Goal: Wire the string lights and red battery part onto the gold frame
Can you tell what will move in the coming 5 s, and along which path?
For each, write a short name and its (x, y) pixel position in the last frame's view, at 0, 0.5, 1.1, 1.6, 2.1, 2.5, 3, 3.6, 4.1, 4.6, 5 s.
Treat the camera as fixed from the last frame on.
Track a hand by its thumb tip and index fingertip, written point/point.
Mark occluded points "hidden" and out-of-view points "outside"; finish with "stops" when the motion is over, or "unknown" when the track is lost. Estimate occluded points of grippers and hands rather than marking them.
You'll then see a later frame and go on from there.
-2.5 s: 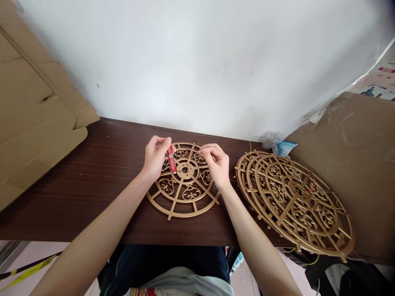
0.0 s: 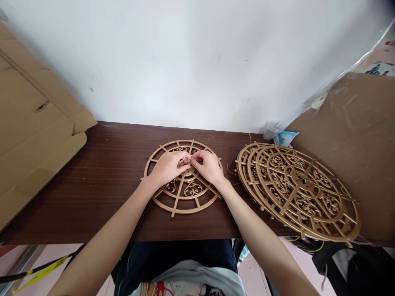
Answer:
thin gold string light wire: (193, 157) (199, 141) (194, 142) (201, 156) (197, 154) (192, 154) (192, 152) (194, 147) (195, 145) stops
right hand: (191, 159)/(190, 161) (211, 147)/(211, 140) (220, 144)/(214, 142) (221, 143)/(214, 144) (210, 149)/(201, 153) (193, 159)/(189, 160) (196, 161)/(189, 160) (197, 157)/(190, 157) stops

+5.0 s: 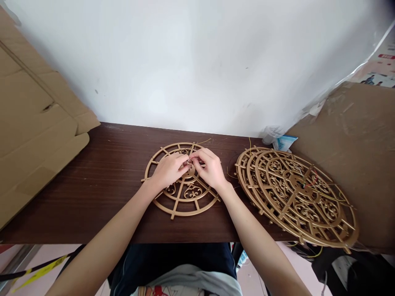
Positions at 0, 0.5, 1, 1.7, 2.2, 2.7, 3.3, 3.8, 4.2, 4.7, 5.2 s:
red battery part: hidden hidden hidden hidden (180, 165) (178, 161) (177, 158) stops
left hand: (188, 165)/(188, 166) (188, 167)/(186, 169) (187, 167)/(185, 170) (188, 167)/(187, 169) (189, 165)/(188, 166) (188, 162)/(187, 164) (187, 158)/(186, 159) stops
right hand: (195, 159)/(189, 161) (195, 159)/(190, 160) (196, 158)/(190, 158) (198, 154)/(193, 152) (197, 156)/(192, 155) (191, 165)/(186, 163) (188, 164)/(187, 167) (189, 161)/(186, 163) (188, 161)/(187, 162) (188, 159)/(188, 160) (189, 157)/(190, 159)

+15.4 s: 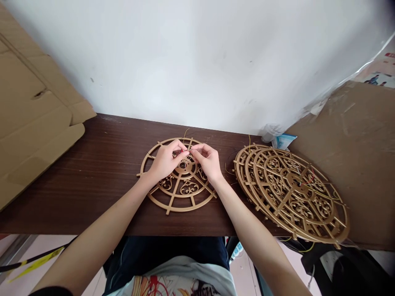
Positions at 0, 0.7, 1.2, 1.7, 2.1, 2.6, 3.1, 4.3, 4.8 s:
red battery part: (175, 154) (175, 154) (175, 154) (175, 154) (175, 154) (169, 165) (171, 163) (173, 162) (175, 162)
left hand: (189, 153)/(186, 152) (190, 153)/(187, 149) (190, 153)/(187, 150) (190, 154)/(186, 152) (189, 153)/(185, 153) (183, 145)/(176, 149) (179, 141)/(172, 146) stops
right hand: (191, 150)/(191, 150) (190, 150)/(190, 150) (190, 150)/(190, 150) (190, 151)/(190, 150) (190, 151)/(190, 150) (187, 153)/(188, 152) (179, 165)/(180, 165) (179, 178)/(172, 173) (180, 178)/(176, 175)

